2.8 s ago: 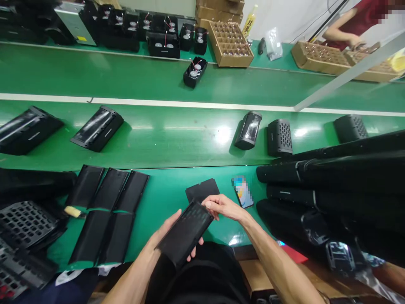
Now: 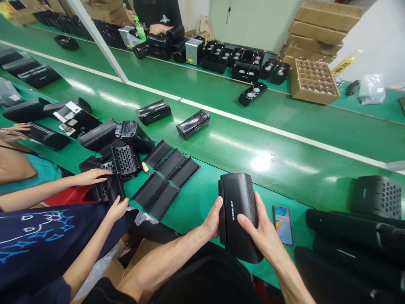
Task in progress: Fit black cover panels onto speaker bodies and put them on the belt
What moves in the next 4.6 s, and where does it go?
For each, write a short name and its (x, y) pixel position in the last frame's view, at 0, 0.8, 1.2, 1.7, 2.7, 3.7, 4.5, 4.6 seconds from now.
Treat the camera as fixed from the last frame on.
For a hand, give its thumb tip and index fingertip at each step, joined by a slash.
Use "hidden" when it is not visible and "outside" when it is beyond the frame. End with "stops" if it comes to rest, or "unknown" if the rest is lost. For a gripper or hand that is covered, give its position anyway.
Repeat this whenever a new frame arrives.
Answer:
black perforated cover panel: (222, 211) hidden hidden (243, 264) (248, 243) (244, 267) (235, 241) (235, 241)
black speaker body: (241, 216) (231, 202) (243, 208) (249, 248) (260, 222) (253, 249) (235, 246) (236, 246)
left hand: (219, 197)/(242, 206) (211, 191)/(224, 196) (215, 198)/(216, 190) (213, 231)/(215, 208) (216, 214)/(223, 212) (217, 246)/(215, 216) unknown
right hand: (239, 212)/(256, 193) (227, 223)/(244, 197) (243, 238)/(262, 219) (264, 280)/(259, 250) (233, 244)/(239, 214) (258, 278)/(264, 251) (252, 242)/(248, 241) (250, 240)/(246, 242)

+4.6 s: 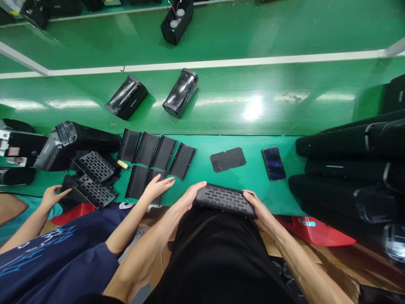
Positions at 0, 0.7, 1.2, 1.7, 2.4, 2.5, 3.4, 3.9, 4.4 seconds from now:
black perforated cover panel: (225, 200) (221, 198) (220, 200) (274, 87) (289, 80) stops
black speaker body: (225, 205) (221, 203) (219, 204) (266, 92) (282, 82) stops
black perforated cover panel: (182, 160) (182, 160) (182, 160) (182, 160) (195, 163) (197, 166) (222, 192) (224, 193) (226, 192)
left hand: (164, 174)/(167, 173) (207, 179)/(208, 186) (208, 192)/(206, 176) (175, 159)/(177, 161) (183, 159)/(183, 164) (184, 162)/(184, 168) (202, 178)/(203, 183) (203, 183)/(202, 188) (205, 188)/(202, 188)
right hand: (244, 191)/(243, 192) (246, 206)/(242, 190) (248, 205)/(245, 191) (272, 95)/(276, 100) (223, 166)/(225, 160) (219, 177)/(219, 170) (245, 188)/(248, 197) (242, 184)/(248, 196) (244, 184)/(250, 195)

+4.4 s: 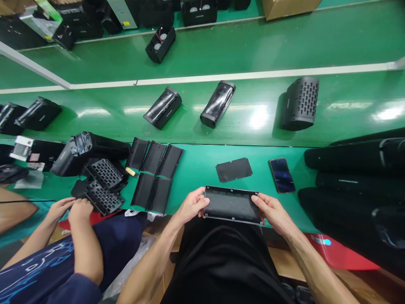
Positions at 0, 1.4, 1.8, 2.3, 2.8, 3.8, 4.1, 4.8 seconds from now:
black perforated cover panel: (232, 205) (235, 204) (234, 205) (235, 204) (234, 202) (233, 198) (227, 204) (206, 183)
black speaker body: (218, 104) (218, 104) (218, 104) (218, 104) (218, 104) (218, 104) (218, 104) (222, 125)
left hand: (211, 199)/(208, 198) (213, 208)/(211, 192) (213, 207)/(211, 193) (213, 209)/(211, 194) (212, 206)/(209, 189) (204, 189)/(212, 193) (210, 174)/(223, 192) unknown
right hand: (251, 196)/(257, 209) (254, 199)/(252, 204) (253, 198)/(252, 203) (258, 198)/(259, 205) (254, 196)/(257, 204) (256, 188)/(251, 193) (244, 181)/(242, 191) unknown

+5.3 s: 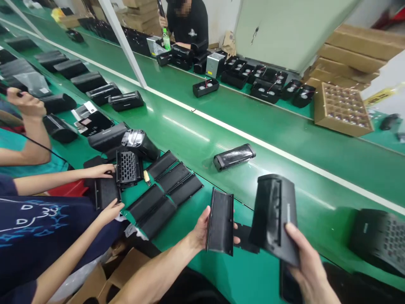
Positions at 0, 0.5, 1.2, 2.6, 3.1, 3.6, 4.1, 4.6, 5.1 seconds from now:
black perforated cover panel: (221, 221) (228, 247) (226, 238) outside (227, 302) (231, 277) (248, 278) (245, 274) outside
black speaker body: (276, 218) outside (240, 300) outside outside outside outside outside outside
left hand: (207, 206)/(234, 214) (231, 245)/(249, 229) (237, 242)/(243, 225) (210, 278)/(213, 245) (172, 213)/(173, 212) (203, 227)/(206, 235) (224, 259)/(217, 260) (223, 255)/(218, 261) (235, 272)/(234, 247)
right hand: (283, 223)/(274, 217) (246, 260)/(273, 229) (255, 278)/(283, 245) outside/(264, 302) outside/(250, 297) outside/(261, 288) (254, 289)/(244, 273) (253, 284)/(243, 271) outside/(249, 268)

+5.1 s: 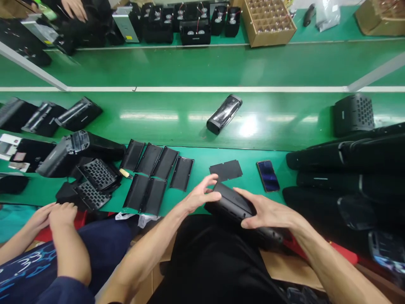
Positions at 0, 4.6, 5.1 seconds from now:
black perforated cover panel: (234, 219) (298, 106) (296, 106)
black speaker body: (240, 214) (289, 111) (289, 111)
right hand: (245, 225)/(233, 189) (280, 128)/(286, 129) unknown

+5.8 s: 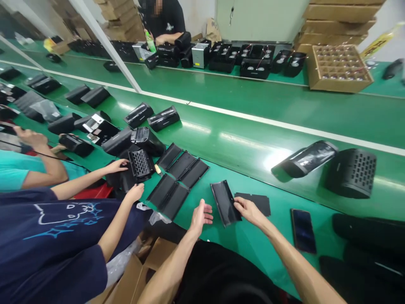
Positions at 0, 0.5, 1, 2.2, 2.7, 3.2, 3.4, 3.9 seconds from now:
black perforated cover panel: (225, 203) (251, 224) (261, 234) (263, 233) (261, 232) (261, 228) stops
left hand: (204, 197)/(211, 207) (230, 208)/(231, 204) (231, 220)/(224, 212) (232, 232)/(229, 214) (231, 230)/(227, 212) (232, 226)/(227, 211) (232, 220)/(226, 209) (232, 222)/(226, 207)
right hand: (232, 203)/(229, 204) (275, 230)/(266, 225) (279, 238)/(275, 245) (279, 237)/(277, 246) (279, 240)/(275, 243) (281, 234)/(275, 239) stops

